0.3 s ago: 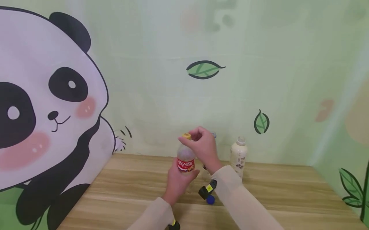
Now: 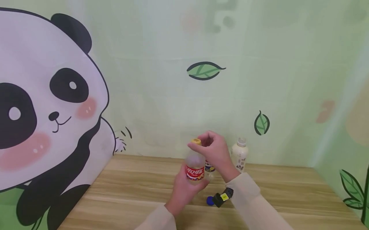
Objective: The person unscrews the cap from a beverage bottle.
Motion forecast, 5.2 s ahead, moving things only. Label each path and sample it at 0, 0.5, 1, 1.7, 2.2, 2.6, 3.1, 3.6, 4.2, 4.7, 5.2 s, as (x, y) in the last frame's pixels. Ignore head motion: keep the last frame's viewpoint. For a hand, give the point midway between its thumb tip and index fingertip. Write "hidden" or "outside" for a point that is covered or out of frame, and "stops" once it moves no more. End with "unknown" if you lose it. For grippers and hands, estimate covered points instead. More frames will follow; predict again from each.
clear cola bottle with red label: (195, 172) (208, 184) (213, 192) stops
yellow bottle cap: (197, 142) (211, 150) (216, 158) (217, 158) (216, 157) (215, 157) (214, 158) (215, 158) (216, 160) (215, 159) (213, 158)
left hand: (199, 166) (211, 177) (217, 184) (217, 184) (217, 186) stops
right hand: (190, 141) (204, 148) (208, 156) (207, 155) (207, 155) (206, 155) (204, 155) (205, 156) (207, 157) (205, 157) (203, 155)

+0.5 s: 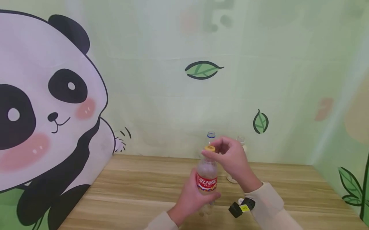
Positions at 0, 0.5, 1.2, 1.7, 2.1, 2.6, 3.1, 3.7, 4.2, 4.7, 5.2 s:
clear cola bottle with red label: (207, 183) (212, 191) stops
yellow bottle cap: (210, 149) (214, 157) (215, 157) (214, 156) (213, 156) (212, 157) (213, 157) (214, 159) (213, 158) stops
left hand: (210, 176) (216, 183) stops
right hand: (202, 148) (206, 155) (205, 154) (205, 154) (204, 154) (202, 155) (204, 155) (205, 156) (203, 156) (201, 154) (205, 154)

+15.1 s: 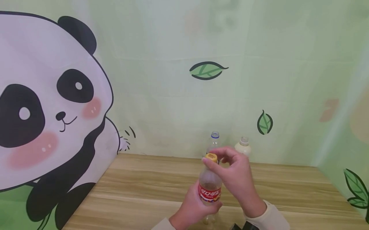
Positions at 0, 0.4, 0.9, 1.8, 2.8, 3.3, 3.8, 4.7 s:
clear cola bottle with red label: (209, 192) (209, 191) (209, 191) (194, 178) (182, 157) (181, 152) (181, 152) (183, 154)
yellow bottle cap: (211, 157) (210, 157) (210, 157) (209, 156) (194, 176) (184, 187) (178, 193) (178, 195)
left hand: (214, 186) (214, 186) (213, 186) (198, 173) (185, 153) (183, 149) (184, 150) (185, 153)
right hand: (203, 153) (202, 152) (202, 154) (202, 153) (189, 172) (180, 182) (175, 189) (176, 190)

